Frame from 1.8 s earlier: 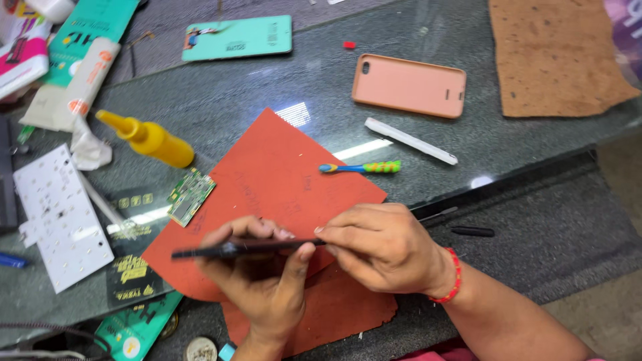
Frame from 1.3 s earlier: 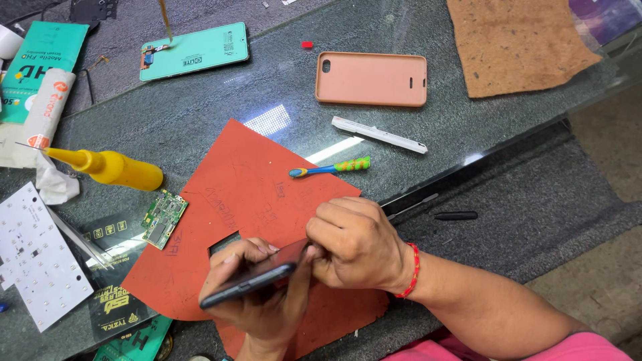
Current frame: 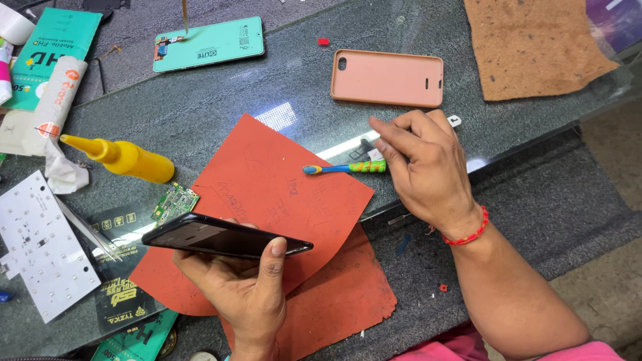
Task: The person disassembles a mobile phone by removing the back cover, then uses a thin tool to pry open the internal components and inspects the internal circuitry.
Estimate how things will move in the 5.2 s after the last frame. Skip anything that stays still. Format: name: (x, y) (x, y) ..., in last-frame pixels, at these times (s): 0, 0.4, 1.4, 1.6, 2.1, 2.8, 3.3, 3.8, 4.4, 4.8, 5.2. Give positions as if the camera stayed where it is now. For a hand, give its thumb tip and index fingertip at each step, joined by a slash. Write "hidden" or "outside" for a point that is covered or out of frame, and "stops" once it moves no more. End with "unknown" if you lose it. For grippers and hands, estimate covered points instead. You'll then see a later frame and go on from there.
white utility knife: (413, 138) (416, 142) (312, 213) (316, 206) (333, 201) (328, 197) (324, 205) (325, 221) (349, 215) (377, 225) (342, 269)
left hand: (277, 243)/(203, 224) (251, 255)/(207, 206) (237, 253)/(201, 205) (232, 253)/(201, 206) (232, 251)/(201, 203) (232, 253)/(200, 205) (233, 252)/(200, 203) (230, 253)/(201, 204) (230, 252)/(202, 203) (235, 252)/(203, 202) (234, 259)/(204, 204)
right hand: (379, 142)/(372, 123) (344, 223)/(339, 215) (330, 220)/(326, 212) (338, 217)/(324, 194) (346, 213)/(356, 191) (345, 206)/(325, 187) (329, 204)/(321, 185) (334, 224)/(336, 216) (347, 213)/(358, 197) (360, 215)/(341, 210) (332, 269)/(316, 252)

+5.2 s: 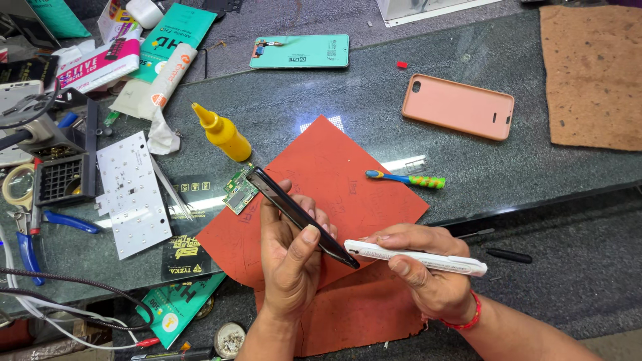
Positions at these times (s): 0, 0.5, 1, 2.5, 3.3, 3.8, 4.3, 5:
black smartphone: (303, 218) (303, 215) (299, 215) (296, 215) (294, 219) (308, 229) (353, 267) (359, 265)
white utility knife: (415, 258) (411, 254) (409, 264) (415, 255) (473, 244) (479, 152) (487, 165) (487, 165)
left hand: (313, 232)/(289, 183) (318, 228)/(289, 183) (317, 230)/(289, 193) (328, 227)/(284, 190) (326, 230)/(278, 198) (339, 240)/(298, 209) (372, 260)/(318, 255) (377, 261)/(332, 248)
right hand: (397, 261)/(383, 243) (393, 257)/(383, 238) (382, 258)/(377, 245) (385, 249)/(381, 238) (440, 218)/(451, 243) (482, 156)/(499, 143) (375, 260)/(366, 240) (373, 254)/(372, 240)

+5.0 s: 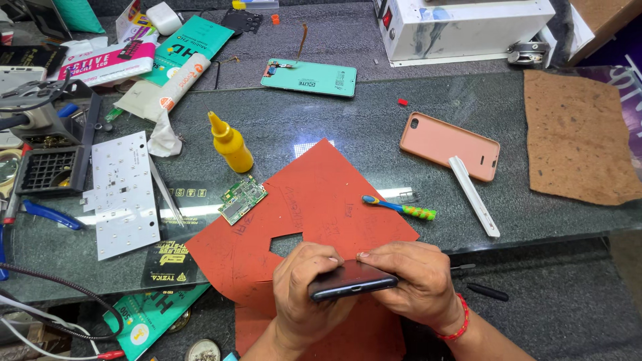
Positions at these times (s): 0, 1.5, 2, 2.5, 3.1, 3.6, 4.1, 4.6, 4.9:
black smartphone: (351, 280) (345, 269) (312, 231) (308, 229) (308, 221) (304, 222) (304, 225) (294, 226) (309, 227)
left hand: (368, 277)/(330, 258) (362, 273)/(331, 253) (342, 249)/(309, 228) (336, 244)/(308, 221) (337, 238)/(307, 209) (333, 240)/(299, 209) (332, 242)/(303, 214) (312, 232)/(287, 195) (315, 240)/(291, 188)
right hand: (363, 271)/(364, 256) (369, 271)/(364, 258) (376, 244)/(373, 242) (443, 190)/(446, 174) (431, 337)/(423, 323) outside outside (373, 276)/(383, 261) (332, 305)/(345, 259)

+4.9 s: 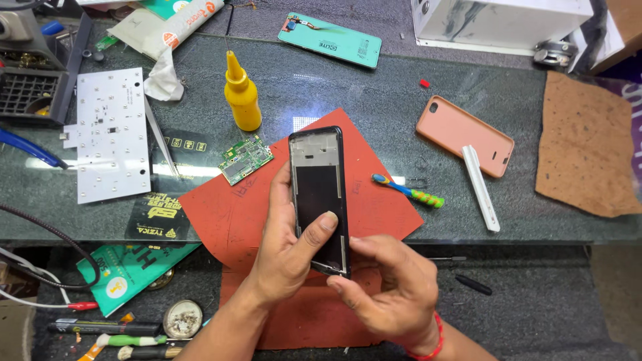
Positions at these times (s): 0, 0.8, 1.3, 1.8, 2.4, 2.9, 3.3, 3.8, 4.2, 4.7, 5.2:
black smartphone: (320, 201) (335, 308) (325, 305) (330, 304) (336, 309) (338, 303) (336, 301) (338, 330) (338, 323) (346, 334) (346, 338)
left hand: (328, 215)/(304, 157) (336, 298)/(347, 273) (323, 296)/(335, 276) (330, 296)/(334, 273) (338, 297)/(341, 279) (335, 307)/(341, 288) (333, 305)/(339, 288) (337, 315)/(344, 292) (338, 308)/(345, 293) (349, 323)/(352, 299) (338, 340)/(359, 315)
right hand: (335, 284)/(354, 239) (344, 342)/(337, 345) (334, 328)/(332, 341) (331, 335)/(339, 342) (342, 348)/(335, 345) (339, 345)/(339, 338) (339, 340)/(341, 336) (349, 331)/(365, 311) (342, 349)/(355, 326) (372, 324)/(390, 285) (364, 347)/(390, 291)

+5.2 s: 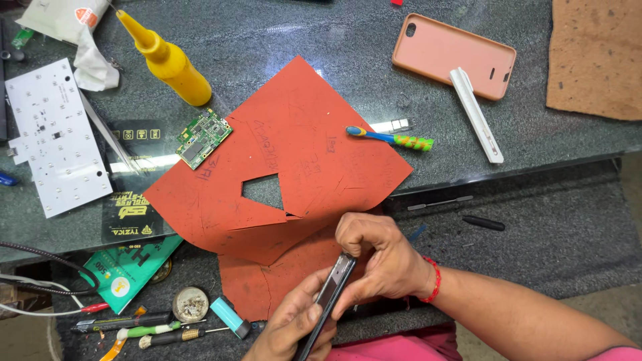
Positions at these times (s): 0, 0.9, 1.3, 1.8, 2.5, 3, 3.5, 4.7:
black smartphone: (325, 306) (415, 253) hidden hidden (411, 253) (408, 257) (400, 260) (365, 256)
left hand: (316, 310)/(345, 275) (416, 261)/(423, 221) (390, 239)/(397, 223) (385, 241)/(397, 227) (401, 248)/(407, 235) (412, 258)/(416, 236) (401, 285)/(406, 231) (358, 309)/(355, 212)
right hand: (339, 314)/(363, 254) (427, 261)/(439, 244) (387, 247)/(411, 235) (397, 239)/(407, 235) (411, 253)/(433, 245) (417, 263)/(430, 250) (410, 289)/(429, 253) (375, 312)/(396, 213)

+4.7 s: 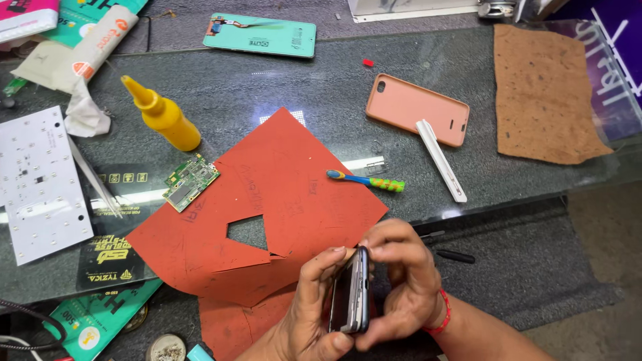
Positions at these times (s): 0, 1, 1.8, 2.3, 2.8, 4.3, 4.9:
black smartphone: (351, 292) (349, 302) (345, 302) (340, 291) (351, 288) (321, 280) (299, 302)
left hand: (346, 344)/(341, 251) (343, 330)/(357, 270) (353, 326)/(339, 330) (349, 311)/(334, 295) (355, 305)/(344, 282) (349, 272)/(304, 275) (307, 296)/(254, 305)
right hand: (361, 347)/(377, 252) (358, 297)/(380, 279) (366, 303)/(381, 293) (360, 293)/(378, 281) (363, 292)/(381, 279) (351, 290)/(361, 284) (339, 304)/(354, 298)

